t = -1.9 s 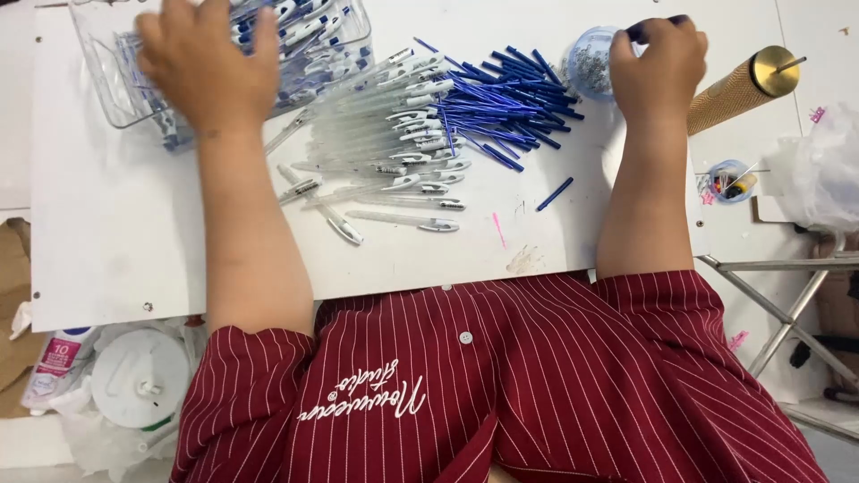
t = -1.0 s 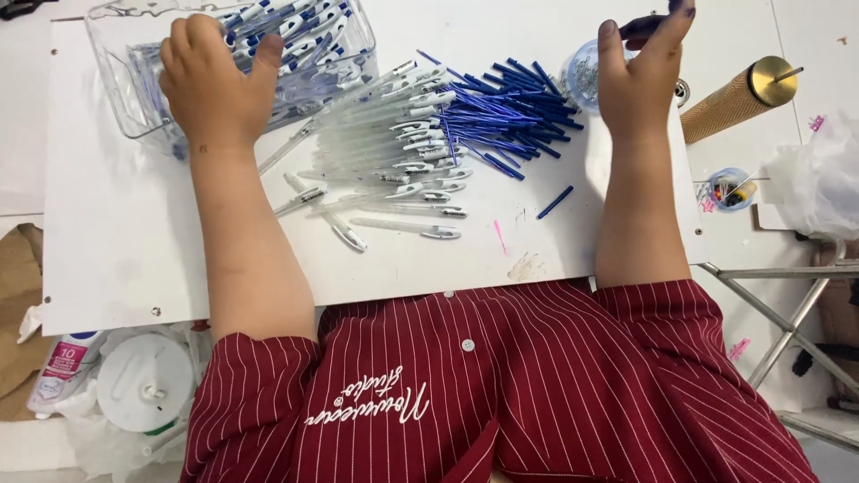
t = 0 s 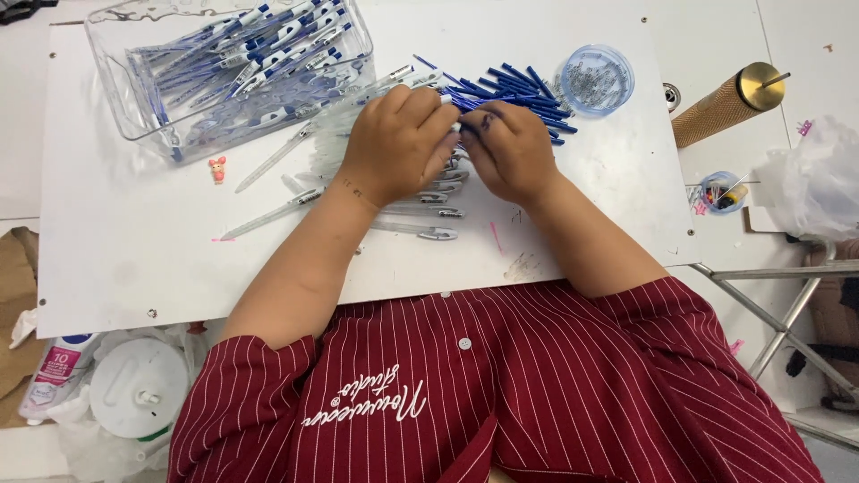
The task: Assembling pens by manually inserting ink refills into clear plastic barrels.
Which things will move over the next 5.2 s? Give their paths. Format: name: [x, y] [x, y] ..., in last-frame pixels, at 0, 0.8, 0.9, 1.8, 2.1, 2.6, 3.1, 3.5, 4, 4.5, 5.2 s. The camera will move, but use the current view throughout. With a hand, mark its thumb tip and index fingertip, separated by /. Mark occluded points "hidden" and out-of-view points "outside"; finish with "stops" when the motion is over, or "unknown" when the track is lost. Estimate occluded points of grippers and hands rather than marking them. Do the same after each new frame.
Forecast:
clear pen barrel with white clip: [448, 127] [424, 105] [425, 107] [433, 105] [431, 104] [436, 106] [464, 127] [428, 95] hidden hidden hidden
left hand: [453, 130]/[454, 110] [415, 115]/[450, 95] [418, 115]/[451, 98] [426, 120]/[454, 102] [414, 119]/[450, 98] [442, 104]/[444, 92] [471, 120]/[472, 131] [430, 123]/[446, 101] [293, 41]/[255, 18] [331, 84]/[285, 98] [404, 77]/[390, 91]
right hand: [465, 133]/[463, 119] [546, 74]/[531, 85] [549, 74]/[535, 80] [496, 121]/[500, 85] [507, 103]/[502, 98] [512, 80]/[513, 64] [495, 93]/[471, 131] [578, 38]/[556, 63] [599, 42]/[600, 44] [581, 50]/[581, 69] [513, 92]/[506, 57]

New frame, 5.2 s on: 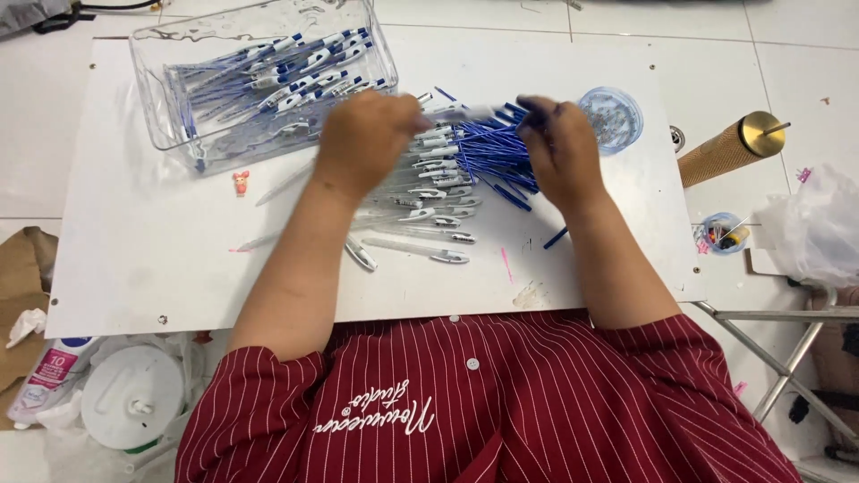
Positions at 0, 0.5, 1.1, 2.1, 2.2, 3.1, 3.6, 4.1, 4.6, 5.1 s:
clear pen barrel with white clip: [446, 118] [477, 143] [441, 111] [441, 114] [430, 101] [481, 144] [451, 122] [448, 126] hidden hidden
blue ink refill: [454, 117] [482, 143] [563, 118] hidden hidden hidden hidden hidden hidden hidden
left hand: [428, 112]/[413, 123] [459, 143]/[455, 140] [428, 122]/[421, 114] [426, 107]/[424, 105] [412, 101]/[412, 93] [461, 132]/[470, 131] [433, 122]/[435, 118] [437, 127]/[434, 122] [383, 78]/[364, 62] [371, 111]/[318, 134]
right hand: [526, 130]/[521, 100] [526, 139]/[517, 151] [583, 119]/[569, 116] [515, 141]/[507, 128] [530, 133]/[522, 121] [521, 127]/[504, 152] [546, 104]/[541, 134] [528, 124]/[522, 127] [594, 102]/[601, 101] [570, 105]/[574, 107]

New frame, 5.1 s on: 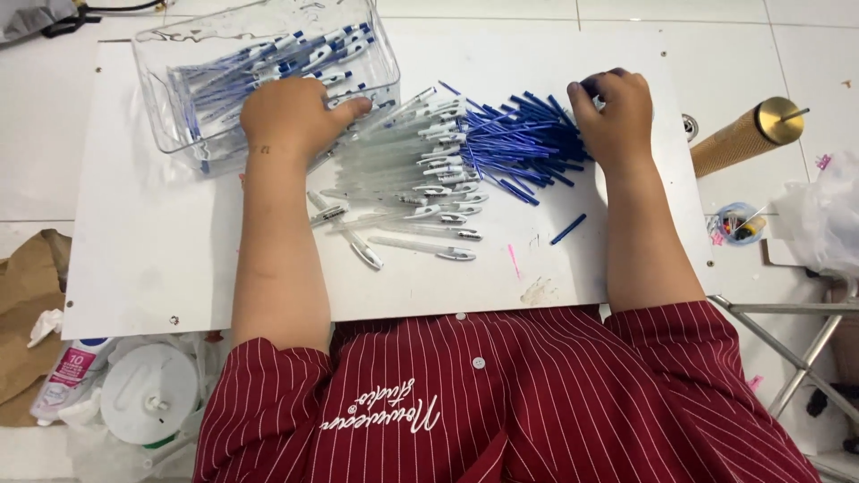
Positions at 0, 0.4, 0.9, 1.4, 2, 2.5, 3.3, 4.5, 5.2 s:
clear pen barrel with white clip: hidden [328, 98] [344, 107] [414, 130] [482, 154] [475, 153] [457, 136] [455, 137] [485, 151]
blue ink refill: hidden hidden [344, 107] [414, 130] [455, 144] [485, 153] [509, 122] hidden hidden
left hand: [369, 103]/[316, 129] [369, 87]/[320, 105] [469, 178]/[465, 84] [512, 231]/[535, 154] [509, 186]/[507, 125] [469, 156]/[476, 146] [444, 140]/[468, 122] [447, 137]/[481, 137] [495, 151]/[506, 158]
right hand: [575, 89]/[579, 91] [573, 89]/[576, 91] [498, 132]/[519, 96] [460, 181]/[470, 173] [499, 145]/[508, 154] [501, 144]/[500, 153] [530, 123]/[539, 114] [510, 152]/[513, 141] [520, 121]/[483, 142]

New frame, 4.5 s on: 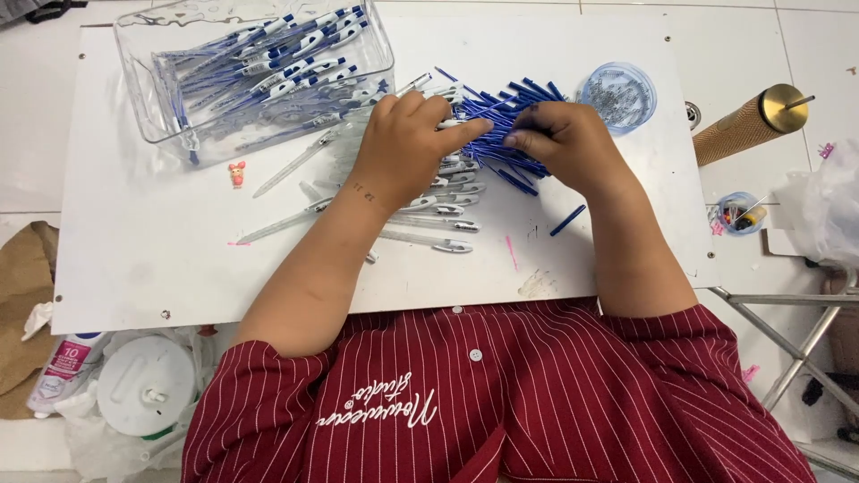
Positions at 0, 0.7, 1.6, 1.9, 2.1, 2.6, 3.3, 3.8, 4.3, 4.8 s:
clear pen barrel with white clip: [454, 126] [485, 140] [487, 147] [488, 142] [491, 134] [451, 119] hidden hidden hidden hidden
clear pen barrel with white clip: hidden hidden hidden hidden hidden hidden hidden [321, 80] [385, 92] [463, 106]
left hand: [445, 125]/[480, 126] [494, 140]/[506, 147] [494, 153]/[503, 154] [494, 142]/[503, 146] [458, 134]/[487, 124] [422, 126]/[448, 105] [347, 57]/[306, 92] [362, 74]/[307, 110] [313, 34]/[292, 50] [444, 112]/[406, 115]
right hand: [510, 141]/[513, 130] [520, 109]/[482, 131] [512, 119]/[497, 114] [503, 124]/[501, 101] [520, 108]/[507, 93] [604, 69]/[602, 56] [599, 82]/[610, 78] [585, 79]/[596, 82] [611, 64]/[621, 49] [528, 107]/[519, 98]

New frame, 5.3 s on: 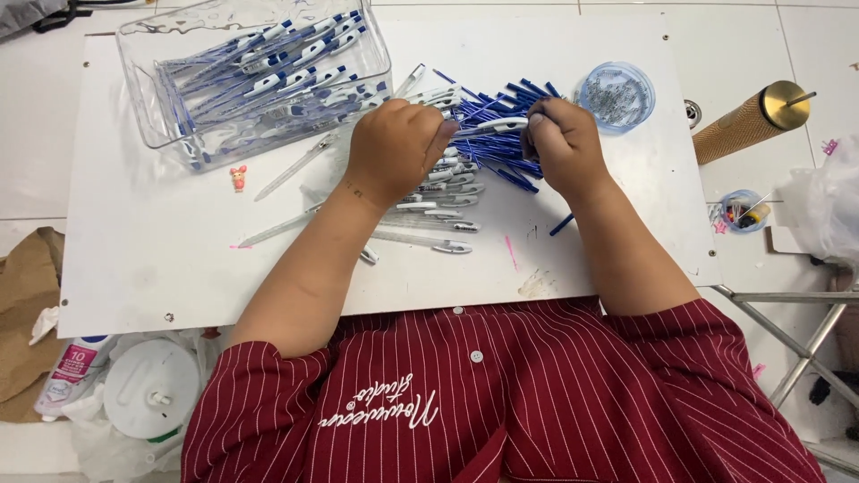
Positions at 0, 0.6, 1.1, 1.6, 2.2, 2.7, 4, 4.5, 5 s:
clear pen barrel with white clip: [481, 129] [432, 88] [462, 122] [451, 111] [425, 86] [421, 128] hidden hidden hidden
clear pen barrel with white clip: hidden hidden hidden hidden hidden hidden [316, 92] [368, 122] [473, 157]
blue ink refill: [486, 127] [547, 84] hidden hidden hidden hidden hidden hidden hidden
blue ink refill: hidden hidden hidden hidden hidden hidden hidden [368, 122] [421, 120]
left hand: [454, 117]/[428, 137] [399, 81]/[384, 97] [456, 129]/[425, 119] [440, 112]/[412, 101] [408, 83]/[384, 85] [423, 114]/[394, 109] [354, 89]/[299, 126] [488, 195]/[496, 89] [507, 203]/[521, 121]
right hand: [531, 120]/[525, 144] [586, 79]/[567, 90] [525, 94]/[507, 102] [520, 96]/[508, 114] [524, 100]/[522, 94] [571, 67]/[571, 68] [593, 68]/[600, 77] [451, 162]/[464, 132] [460, 155]/[480, 160]

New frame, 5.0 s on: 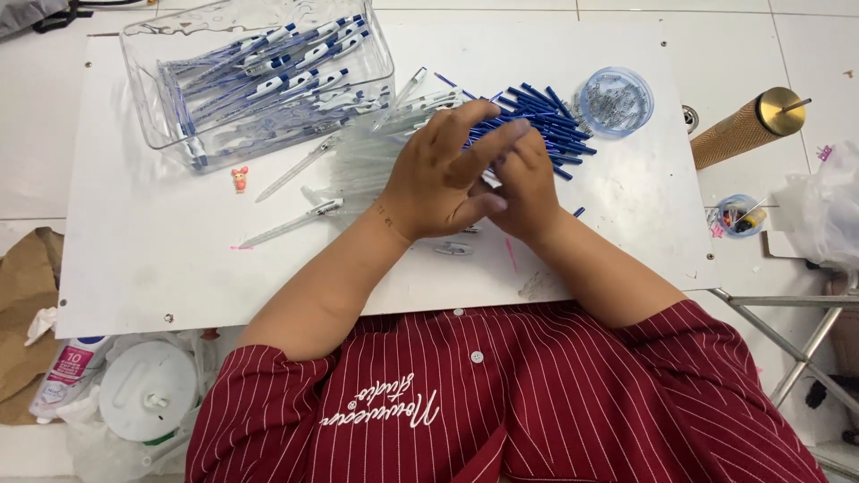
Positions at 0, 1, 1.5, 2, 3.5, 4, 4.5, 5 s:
clear pen barrel with white clip: [476, 161] [466, 137] [448, 121] [448, 118] [476, 138] [441, 124] hidden hidden
blue ink refill: [426, 123] [514, 121] [505, 110] [530, 101] hidden hidden hidden hidden
left hand: [509, 207]/[525, 126] [454, 140]/[497, 119] [439, 133]/[476, 110] [432, 135]/[475, 107] [484, 130]/[488, 134] [443, 128]/[453, 117] [347, 74]/[307, 118] [362, 79]/[304, 128]
right hand: [463, 159]/[483, 164] [547, 107]/[539, 134] [519, 117]/[524, 116] [571, 95]/[554, 102] [509, 112]/[493, 157] [577, 72]/[582, 92] [596, 84]/[610, 86] [593, 75]/[601, 86]

